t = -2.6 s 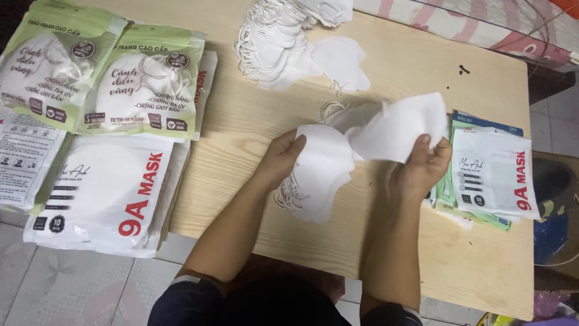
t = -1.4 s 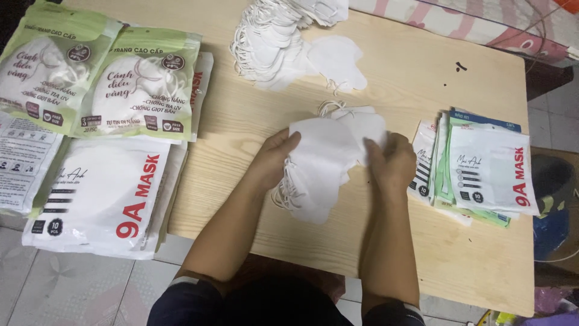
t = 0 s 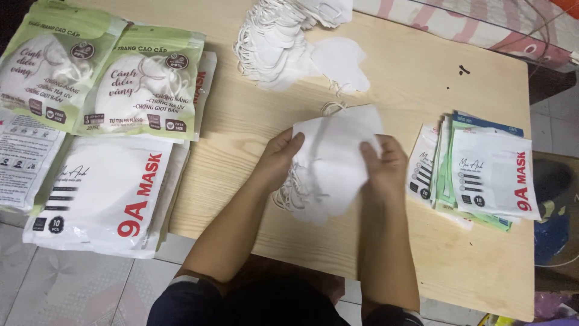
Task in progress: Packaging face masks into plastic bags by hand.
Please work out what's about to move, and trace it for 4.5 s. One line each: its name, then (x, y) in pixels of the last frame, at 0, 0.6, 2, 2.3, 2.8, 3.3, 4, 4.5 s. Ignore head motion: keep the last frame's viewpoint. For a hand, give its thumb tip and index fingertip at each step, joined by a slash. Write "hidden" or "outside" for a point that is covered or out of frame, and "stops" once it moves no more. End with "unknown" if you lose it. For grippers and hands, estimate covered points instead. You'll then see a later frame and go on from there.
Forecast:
stack of white face masks: (312, 163) (310, 145) (313, 163) (325, 163) (326, 162) (324, 162) (296, 145) (319, 154)
white folded face mask: (344, 158) (313, 136) hidden hidden hidden hidden hidden hidden
white folded face mask: hidden (363, 128) (339, 158) (331, 159) (330, 156) (326, 160) hidden hidden
left hand: (301, 133)/(310, 128) (287, 127)/(294, 120) (302, 132)/(312, 128) (307, 135)/(319, 134) (305, 137)/(315, 133) (302, 130)/(312, 131) (282, 124)/(290, 118) (300, 134)/(305, 126)
right hand: (361, 140)/(368, 136) (369, 141)/(388, 135) (364, 145)/(372, 139) (355, 146)/(360, 142) (360, 140)/(366, 137) (351, 148)/(352, 146) (354, 145)/(381, 132) (360, 144)/(380, 136)

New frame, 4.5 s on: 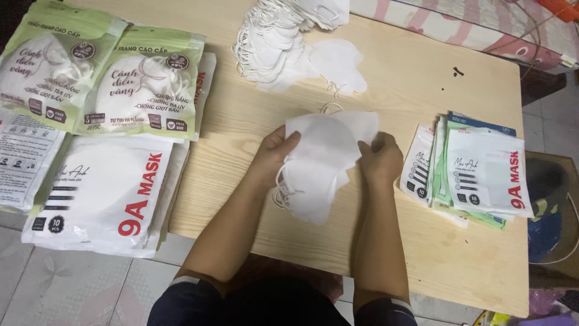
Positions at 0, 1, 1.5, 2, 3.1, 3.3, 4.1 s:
stack of white face masks: (318, 154) (319, 164) (283, 139) (280, 137) (315, 170) stops
white folded face mask: (337, 64) (337, 64) (337, 61) (351, 82) (370, 117) (379, 128) (358, 119)
white folded face mask: (356, 129) (323, 161) hidden hidden hidden hidden hidden
left hand: (299, 134)/(304, 127) (310, 138)/(316, 140) (272, 115)/(282, 111) (265, 114)/(275, 109) (309, 142)/(312, 143) (308, 141)/(312, 144) (306, 136)/(313, 140)
right hand: (359, 144)/(378, 137) (332, 152)/(342, 128) (341, 97)/(347, 86) (338, 110)/(345, 110) (393, 109)/(395, 102) (401, 121)/(403, 117) (374, 119)/(386, 111)

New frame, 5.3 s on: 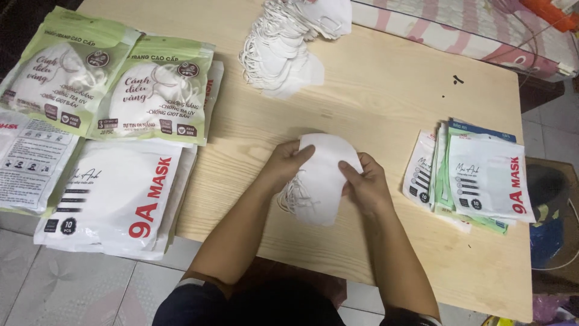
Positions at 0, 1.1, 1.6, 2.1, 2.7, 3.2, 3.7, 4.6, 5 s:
stack of white face masks: (322, 176) (325, 178) (272, 145) (307, 157) (337, 162) (340, 168) (338, 168) (330, 180) (331, 173)
stack of white face masks: (311, 213) (311, 213) (323, 180) (373, 118) (376, 122) stops
left hand: (317, 146)/(320, 148) (318, 153)/(321, 153) (277, 121)/(282, 114) (292, 135)/(294, 124) (306, 132)/(319, 145) (312, 143)/(323, 137) (310, 147)/(321, 133) (325, 158)/(329, 152) (324, 163)/(327, 153)
right hand: (339, 163)/(342, 161) (371, 156)/(370, 156) (295, 223)/(291, 192) (345, 147)/(353, 116) (334, 179)/(336, 177) (323, 186)/(335, 159) (325, 183)/(347, 154) (339, 172)/(337, 165) (386, 155)/(380, 142)

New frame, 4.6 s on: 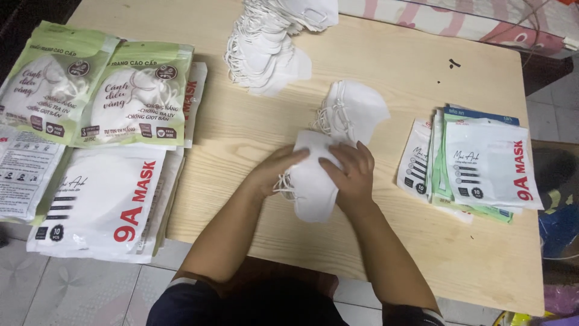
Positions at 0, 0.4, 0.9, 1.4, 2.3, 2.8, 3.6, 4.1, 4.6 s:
stack of white face masks: (314, 175) (316, 167) (335, 144) (306, 169) (300, 172) stops
left hand: (307, 152)/(314, 147) (308, 157)/(312, 147) (295, 137)/(288, 120) (290, 142)/(302, 149) (290, 131)/(305, 139) stops
right hand: (322, 165)/(318, 159) (370, 146)/(364, 132) (350, 157)/(365, 148) (304, 182)/(312, 173) (316, 180)/(310, 165) (315, 184)/(310, 170) (313, 183)/(311, 169) (308, 188)/(309, 166) (307, 195)/(309, 164)

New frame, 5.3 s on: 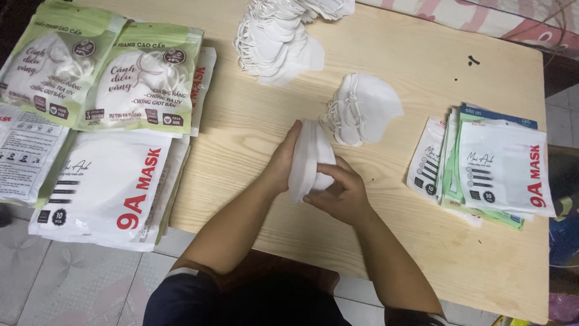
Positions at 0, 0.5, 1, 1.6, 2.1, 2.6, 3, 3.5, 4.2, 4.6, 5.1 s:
stack of white face masks: (310, 161) (313, 163) (314, 164) (313, 165) (314, 165) (316, 165) (315, 165) (316, 165) (318, 169) (342, 144) (329, 135)
left hand: (302, 126)/(319, 134) (304, 126)/(319, 133) (307, 124)/(320, 133) (305, 122)/(319, 133) (306, 122)/(320, 134) (307, 119)/(318, 130) (307, 123)/(317, 135) (306, 123)/(319, 134) (309, 129)/(314, 141) (299, 120)/(296, 120) (324, 156)/(326, 142)
right hand: (302, 197)/(310, 167) (321, 174)/(315, 164) (323, 175)/(326, 150) (320, 177)/(321, 160) (322, 180)/(322, 164) (329, 171)/(331, 150) (323, 178)/(325, 162) (329, 171)/(325, 157) (322, 176)/(348, 136) (363, 154)/(379, 139) (348, 162)/(360, 145)

